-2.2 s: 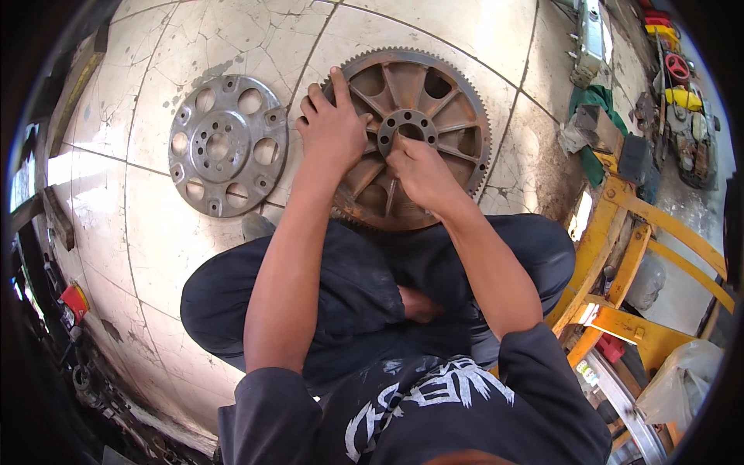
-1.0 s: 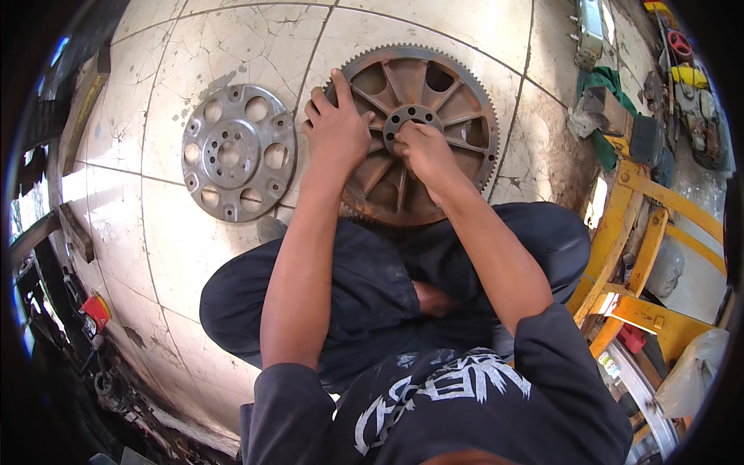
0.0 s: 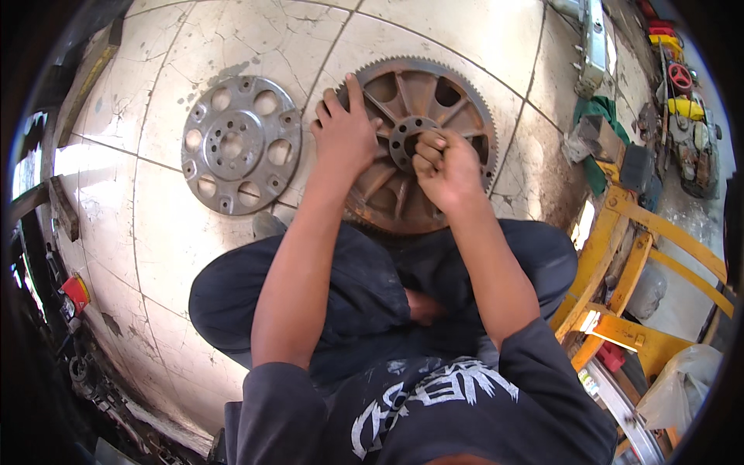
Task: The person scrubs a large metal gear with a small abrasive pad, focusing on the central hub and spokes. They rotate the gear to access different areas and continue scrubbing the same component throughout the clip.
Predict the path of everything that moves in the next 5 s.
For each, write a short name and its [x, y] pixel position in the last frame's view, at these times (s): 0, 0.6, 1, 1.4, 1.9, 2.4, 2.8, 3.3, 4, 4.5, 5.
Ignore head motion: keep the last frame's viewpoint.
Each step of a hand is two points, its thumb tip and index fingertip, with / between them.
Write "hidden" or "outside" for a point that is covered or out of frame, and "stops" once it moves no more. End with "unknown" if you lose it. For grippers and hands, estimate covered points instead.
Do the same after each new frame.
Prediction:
right hand: [431, 129]/[439, 138] [438, 132]/[446, 141] [432, 131]/[438, 143] [436, 134]/[442, 145] [439, 135]/[444, 143] [438, 134]/[443, 141] [434, 133]/[437, 140] [428, 134]/[429, 139] [419, 134]/[424, 145] [407, 139]/[406, 150] [402, 149]/[390, 151]

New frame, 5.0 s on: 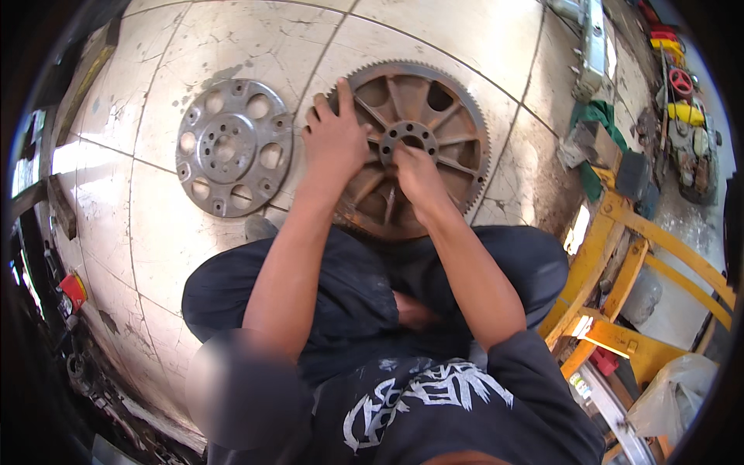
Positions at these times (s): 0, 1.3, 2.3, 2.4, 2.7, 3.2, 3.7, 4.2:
small reddish-brown abrasive pad: [401, 143] [380, 97] [422, 119] [425, 124] [421, 144] [418, 146] [424, 153] [416, 154]
left hand: [363, 127]/[334, 80] [371, 107]/[372, 84] [410, 121]/[401, 97] [407, 122]/[396, 97] [393, 121]/[386, 100] [391, 120]/[385, 101] [392, 120]/[387, 103] [383, 121]/[379, 103]
right hand: [391, 152]/[379, 154] [393, 102]/[392, 102] [433, 123]/[434, 114] [435, 128]/[436, 119] [431, 153]/[424, 150] [431, 147]/[427, 150] [432, 162]/[418, 156] [423, 164]/[423, 164]

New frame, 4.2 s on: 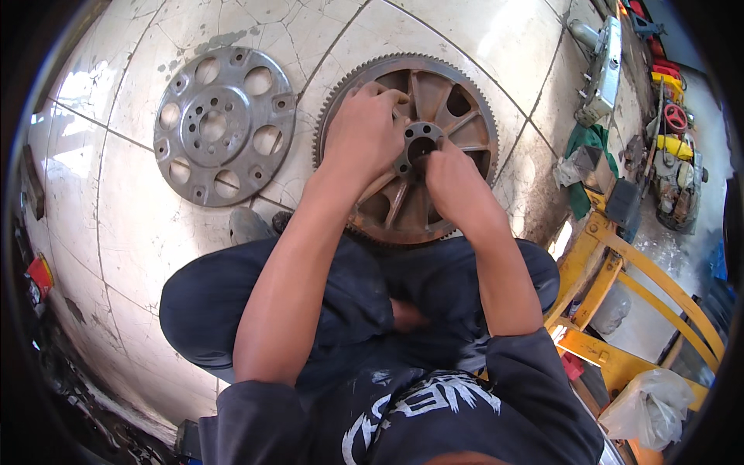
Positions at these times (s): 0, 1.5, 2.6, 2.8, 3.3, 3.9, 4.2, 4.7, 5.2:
left hand: [402, 117]/[399, 97] [387, 123]/[401, 99] [389, 123]/[401, 102] [390, 122]/[402, 102] [388, 121]/[399, 100] [382, 119]/[397, 101] stops
right hand: [433, 168]/[432, 167] [438, 169]/[433, 169] [437, 171]/[430, 171] [436, 169]/[431, 171] [434, 170]/[430, 172] [434, 171]/[433, 172] [426, 173]/[430, 173] [420, 170]/[417, 172] [416, 165]/[411, 167]

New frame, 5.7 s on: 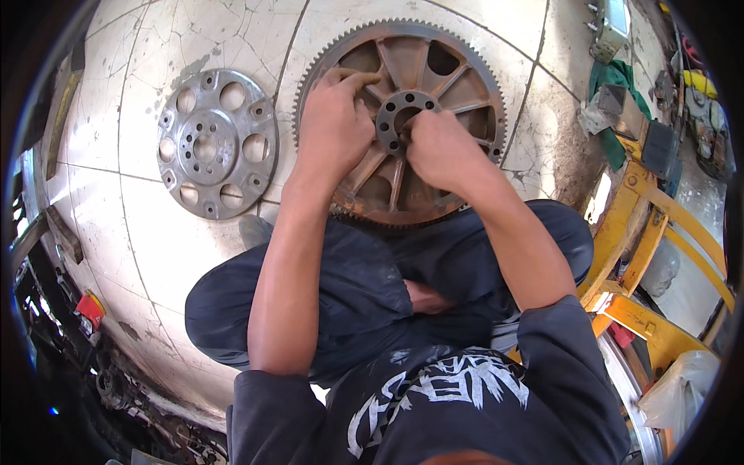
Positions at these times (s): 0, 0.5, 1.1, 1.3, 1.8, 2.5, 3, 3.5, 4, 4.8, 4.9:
small reddish-brown abrasive pad: [407, 127] [408, 129] [430, 112] [422, 101] [429, 103] [416, 105] [404, 96] [407, 102] [403, 107] [413, 107] [412, 94]
left hand: [354, 101]/[372, 76] [356, 99]/[371, 73] [390, 102]/[393, 75] [414, 113]/[408, 88] [416, 119]/[414, 92] [413, 124]/[411, 108] [431, 120]/[399, 108] [433, 112]/[393, 111] [429, 123]/[394, 114] [420, 131]/[382, 94] [420, 126]/[384, 91]
right hand: [416, 143]/[416, 144] [417, 145]/[425, 146] [445, 112]/[444, 116] [443, 100]/[445, 110] [436, 108]/[434, 96] [486, 66]/[499, 52] [477, 48]/[485, 48] [471, 48]/[478, 51] [468, 46]/[475, 49] [456, 44]/[468, 48] [457, 44]/[469, 47]

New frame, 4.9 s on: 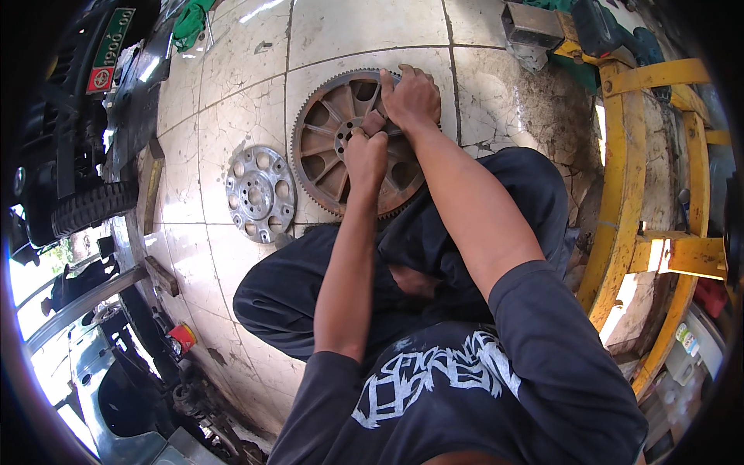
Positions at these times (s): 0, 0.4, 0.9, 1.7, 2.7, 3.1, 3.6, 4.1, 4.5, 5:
small reddish-brown abrasive pad: [372, 122] [376, 132] [360, 119] [341, 121] [340, 120] [343, 122] [338, 119] [352, 115] [345, 123] [293, 148]
left hand: [380, 141]/[359, 128] [387, 148]/[363, 129] [357, 110]/[359, 108] [325, 118]/[334, 109] [329, 115]/[333, 120] [329, 115]/[334, 117] [328, 113]/[337, 115] [352, 106]/[348, 110] [351, 133]/[334, 125] [295, 159]/[286, 140]
right hand: [383, 72]/[405, 68] [380, 74]/[403, 70] [382, 75]/[405, 68] [377, 79]/[398, 69] [377, 79]/[397, 68] [376, 82]/[396, 72] [377, 80]/[396, 72] [379, 79]/[399, 69] [381, 80]/[400, 70] [342, 74]/[344, 64]

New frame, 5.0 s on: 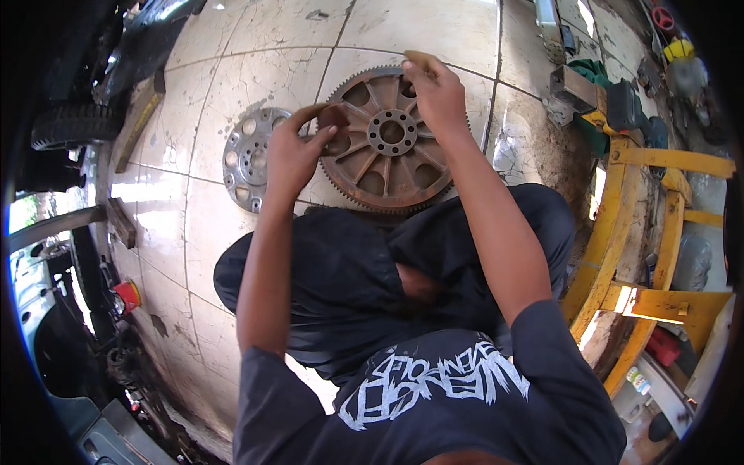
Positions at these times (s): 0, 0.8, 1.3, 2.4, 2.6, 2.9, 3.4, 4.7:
small reddish-brown abrasive pad: [332, 120] [366, 110] [370, 107] [367, 142] [376, 148] [385, 116] [357, 170] [349, 151]
left hand: [332, 131]/[326, 109] [371, 108]/[371, 108] [365, 104]/[368, 104] [349, 132]/[352, 113] [361, 135]/[361, 124] [341, 114]/[335, 110] [345, 132]/[330, 125] [356, 133]/[341, 131]
right hand: [407, 68]/[408, 61] [372, 101]/[375, 102] [368, 95]/[366, 96] [364, 115]/[366, 96] [366, 126]/[367, 107] [371, 119]/[369, 105] [356, 181]/[353, 168] [355, 171]/[358, 162]

